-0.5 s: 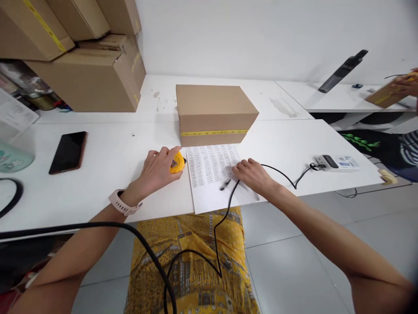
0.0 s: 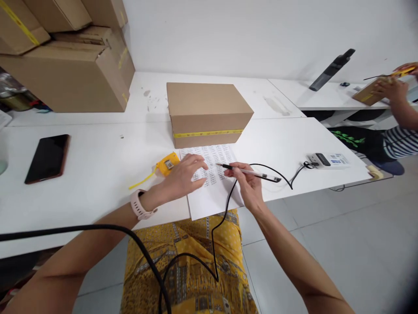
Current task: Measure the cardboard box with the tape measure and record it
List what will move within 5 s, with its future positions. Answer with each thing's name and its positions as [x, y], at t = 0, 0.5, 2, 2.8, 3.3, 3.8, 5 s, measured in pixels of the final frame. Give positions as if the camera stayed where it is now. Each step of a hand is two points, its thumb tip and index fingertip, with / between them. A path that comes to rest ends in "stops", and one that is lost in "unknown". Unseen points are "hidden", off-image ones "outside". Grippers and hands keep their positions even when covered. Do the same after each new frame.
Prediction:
left hand: [201, 176]/[205, 170] [214, 190]/[217, 178] [215, 193]/[219, 178] [211, 200]/[219, 178] [193, 179]/[215, 162] [207, 187]/[217, 182] [206, 187]/[217, 183]
right hand: [237, 167]/[233, 166] [224, 179]/[230, 183] [227, 174]/[234, 181] [228, 173]/[235, 179] [233, 170]/[238, 177] [227, 174]/[234, 180] [228, 174]/[235, 180]

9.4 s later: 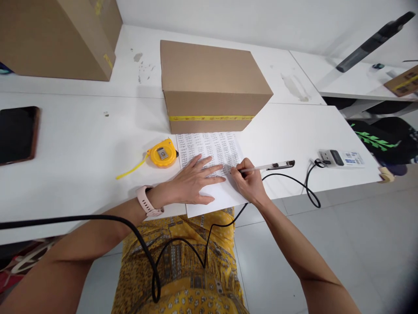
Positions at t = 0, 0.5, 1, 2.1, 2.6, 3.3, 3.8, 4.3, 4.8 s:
yellow tape measure: [163, 154] [163, 154] [167, 154] [133, 46] [124, 58] [168, 132] [220, 109] [223, 124] [193, 133]
black and clear pen: [265, 167] [265, 168] [246, 168] stops
left hand: [211, 199]/[224, 179] [211, 199]/[224, 180] [177, 166]/[174, 145] [119, 9]/[140, 33] [115, 29]/[130, 46] [173, 138]/[190, 120] [249, 53]/[235, 90] [253, 92]/[234, 108] [216, 127]/[194, 112]
right hand: [231, 168]/[238, 174] [233, 167]/[240, 174] [263, 160]/[255, 152] [311, 33]/[302, 59] [250, 65]/[248, 80] [263, 27]/[258, 49] [227, 33]/[217, 39] [212, 33]/[204, 51] [299, 12]/[265, 31]

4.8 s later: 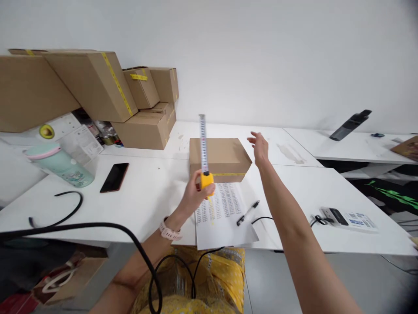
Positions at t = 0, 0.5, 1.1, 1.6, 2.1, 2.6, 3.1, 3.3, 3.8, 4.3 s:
cardboard box with yellow tape stripe: [219, 159] [224, 153] [219, 152] [219, 148] [219, 148] [218, 157] stops
yellow tape measure: [207, 183] [184, 158] [217, 184] [218, 192] [218, 191] [207, 213] [206, 228] [204, 235] [187, 212] [176, 199]
black and clear pen: [248, 213] [248, 213] [248, 213] [248, 213] [248, 213] [248, 213] [248, 213] [248, 213] [245, 212] [267, 206]
left hand: [216, 182]/[208, 173] [193, 158]/[188, 152] [225, 187]/[219, 175] [226, 194]/[221, 185] [225, 197]/[220, 185] [213, 224]/[209, 201] [209, 245]/[209, 213] [206, 256]/[210, 220] [192, 223]/[186, 194] [193, 211]/[194, 196]
right hand: [261, 132]/[250, 133] [256, 136]/[258, 136] [241, 135]/[236, 134] [237, 135]/[226, 129] [237, 137]/[225, 130] [224, 146]/[229, 140] [253, 157]/[240, 155] [257, 176]/[251, 178] [256, 206]/[248, 205] [260, 205]/[261, 206]

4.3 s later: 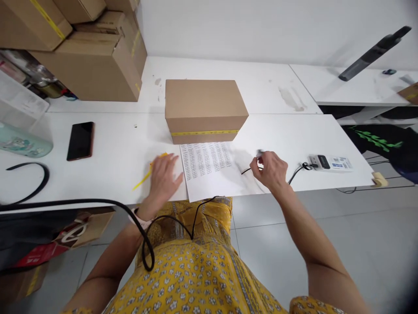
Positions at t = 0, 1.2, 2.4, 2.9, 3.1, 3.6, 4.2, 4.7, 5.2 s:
black and clear pen: [260, 159] [248, 168] [248, 166] stops
left hand: [183, 172]/[181, 157] [219, 192]/[226, 180] stops
right hand: [253, 158]/[254, 160] [228, 165]/[233, 170] [230, 165]/[235, 170] [230, 165]/[235, 169] [230, 164]/[234, 169] [230, 164]/[235, 169] [233, 161]/[234, 165] [230, 164]/[234, 168] [229, 164]/[233, 169]

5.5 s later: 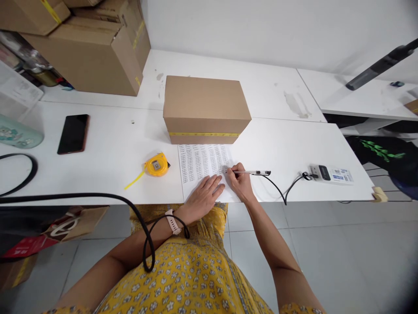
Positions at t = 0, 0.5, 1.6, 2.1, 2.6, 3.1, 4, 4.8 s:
yellow tape measure: [156, 165] [156, 165] [156, 165] [156, 165] [169, 168] [195, 170] [145, 89] [154, 121]
black and clear pen: [249, 172] [248, 172] [278, 223] [249, 168] [255, 179] stops
left hand: [214, 197]/[223, 186] [214, 197]/[223, 186] [219, 209]/[223, 187] [202, 195]/[207, 185] [179, 175]/[168, 152] [201, 184]/[200, 151] [150, 86]/[152, 85] [160, 125]/[173, 118]
right hand: [227, 169]/[232, 174] [227, 169]/[232, 173] [273, 195]/[270, 197] [257, 159]/[248, 149] [239, 167]/[235, 162] [209, 163]/[205, 162] [241, 88]/[239, 98] [255, 64]/[256, 82]

